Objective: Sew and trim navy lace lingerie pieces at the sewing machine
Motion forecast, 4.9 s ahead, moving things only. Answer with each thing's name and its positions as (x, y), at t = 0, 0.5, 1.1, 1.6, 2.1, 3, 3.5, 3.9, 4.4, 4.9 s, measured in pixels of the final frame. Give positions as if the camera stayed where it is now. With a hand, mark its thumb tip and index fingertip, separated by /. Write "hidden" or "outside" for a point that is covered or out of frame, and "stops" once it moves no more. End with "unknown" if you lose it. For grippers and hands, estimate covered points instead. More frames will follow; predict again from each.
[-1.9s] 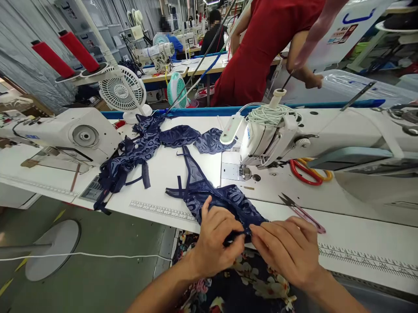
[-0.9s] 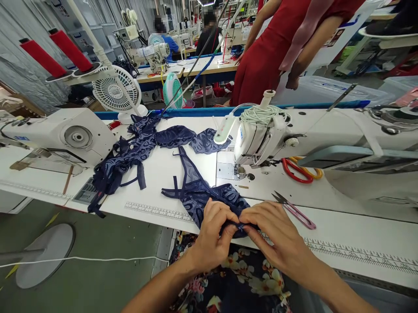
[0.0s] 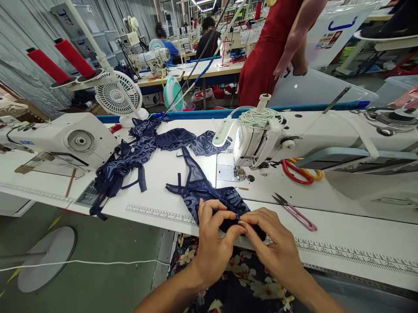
pink thread snips: (295, 212) (295, 212) (295, 212) (291, 208) (268, 222) (255, 227) (256, 229) (257, 230) (260, 218) (281, 207)
left hand: (237, 222)/(236, 221) (228, 219)/(232, 222) (235, 215)/(236, 221) (235, 212)/(233, 219) (235, 211)/(235, 218) (236, 214)/(237, 220) (236, 216)/(239, 220) (236, 217)/(239, 221) (238, 221)/(239, 224) (237, 212)/(238, 217)
right hand: (246, 222)/(243, 225) (245, 220)/(244, 227) (243, 209)/(241, 218) (306, 215)/(298, 211) (276, 230)/(273, 232) (257, 229)/(261, 248) (256, 234)/(267, 252) (261, 234)/(273, 253) (250, 216)/(253, 227) (266, 205)/(265, 205)

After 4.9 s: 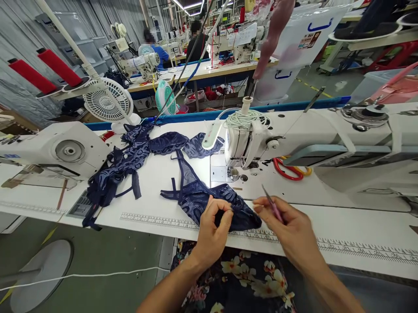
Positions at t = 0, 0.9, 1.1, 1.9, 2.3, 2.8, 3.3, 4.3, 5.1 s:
navy lace bra piece: (212, 195) (188, 204) (187, 204) (197, 195) (150, 159) (196, 161) (198, 157) (204, 154) (207, 155)
pink thread snips: (273, 205) (301, 210) stops
left hand: (230, 214)/(231, 218) (195, 214)/(200, 219) (194, 218)/(199, 219) (213, 204)/(210, 205) (149, 157)/(144, 154) (217, 195)/(221, 196) (214, 197)/(218, 186) (224, 182)/(226, 181) (223, 181)/(225, 179)
right hand: (258, 205)/(258, 205) (221, 216)/(214, 215) (222, 214)/(215, 216) (235, 206)/(226, 207) (170, 152)/(162, 153) (233, 185)/(225, 185) (230, 182)/(232, 186) (245, 189)/(231, 183) (246, 188)/(232, 183)

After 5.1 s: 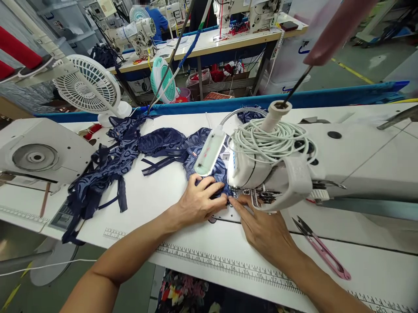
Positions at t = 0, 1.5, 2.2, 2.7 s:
right hand: (250, 212)/(232, 202) (244, 212)/(239, 217) (249, 207)/(241, 209) (243, 205)/(232, 198)

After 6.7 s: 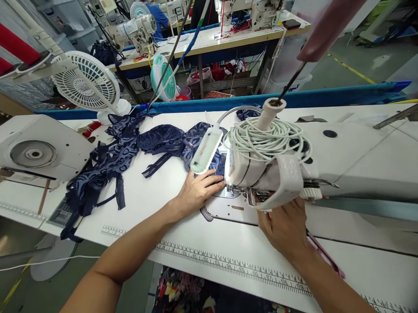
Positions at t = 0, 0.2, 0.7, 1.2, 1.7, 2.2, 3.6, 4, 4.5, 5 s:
navy lace bra piece: (206, 156) (205, 156) (191, 161) (181, 193) (181, 197) (234, 297) (239, 250) (239, 249) (232, 238) (234, 243)
pink thread snips: (325, 254) (325, 254) (283, 241) (243, 229) (246, 215) (306, 225) stops
left hand: (207, 187)/(223, 187) (208, 188)/(223, 188) (206, 190)/(211, 193) (201, 222)/(201, 227) (199, 227)/(202, 230) outside (236, 277)/(232, 246) (237, 286)/(234, 250) (138, 237)/(164, 215) (238, 265)/(236, 237)
right hand: (263, 200)/(257, 202) (265, 198)/(258, 202) (277, 213)/(275, 210) (245, 240)/(246, 238) (245, 224)/(253, 227) outside/(229, 309) (234, 218)/(239, 220) (233, 213)/(238, 217) (244, 251)/(233, 241) (247, 246)/(239, 242)

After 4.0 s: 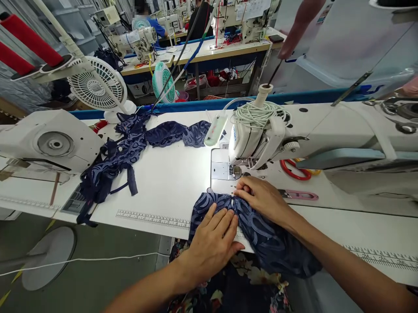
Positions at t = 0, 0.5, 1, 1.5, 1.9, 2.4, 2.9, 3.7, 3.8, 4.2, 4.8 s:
navy lace bra piece: (245, 217) (239, 210) (241, 213) (246, 218) (249, 217) (246, 221) (250, 225) (252, 226) (251, 225) (249, 224) (256, 239)
left hand: (245, 245)/(241, 218) (157, 211)/(179, 192) (245, 230)/(242, 208) (249, 234)/(247, 212) (248, 236)/(247, 213) (244, 236)/(245, 214) (253, 246)/(248, 219) (247, 207)/(245, 205) (247, 209)/(243, 205) (245, 208)/(242, 209) (245, 234)/(248, 240)
right hand: (237, 190)/(242, 193) (249, 218)/(240, 212) (251, 213)/(245, 211) (245, 192)/(249, 194) (248, 192)/(249, 195) (257, 207)/(243, 209) (243, 199)/(249, 203) (257, 210)/(248, 199) (254, 209)/(246, 203) (250, 208)/(251, 213) (270, 236)/(266, 238)

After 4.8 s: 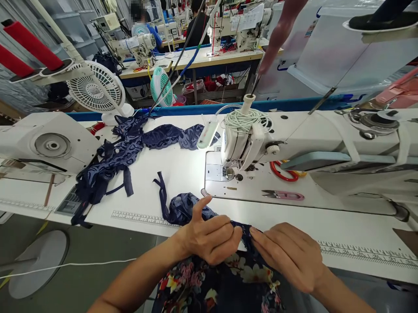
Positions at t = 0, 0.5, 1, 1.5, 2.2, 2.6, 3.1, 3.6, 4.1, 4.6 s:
navy lace bra piece: (243, 235) (241, 233) (236, 227) (239, 234) (239, 228) (220, 230) (224, 235) (225, 246) (220, 241) (123, 150)
left hand: (233, 230)/(236, 236) (235, 222)/(239, 220) (231, 213)/(232, 213) (236, 220)/(236, 220) (236, 209)/(233, 213) (238, 197)/(233, 197) (235, 209)/(235, 203) (223, 217)/(231, 221) (214, 217)/(216, 218) (156, 166)/(162, 166)
right hand: (256, 233)/(252, 233) (253, 229)/(250, 229) (257, 224)/(250, 224) (247, 221)/(248, 228) (252, 210)/(248, 212) (224, 295)/(208, 263) (241, 216)/(240, 221) (245, 225)/(241, 223) (237, 221)/(226, 216) (167, 157)/(157, 156)

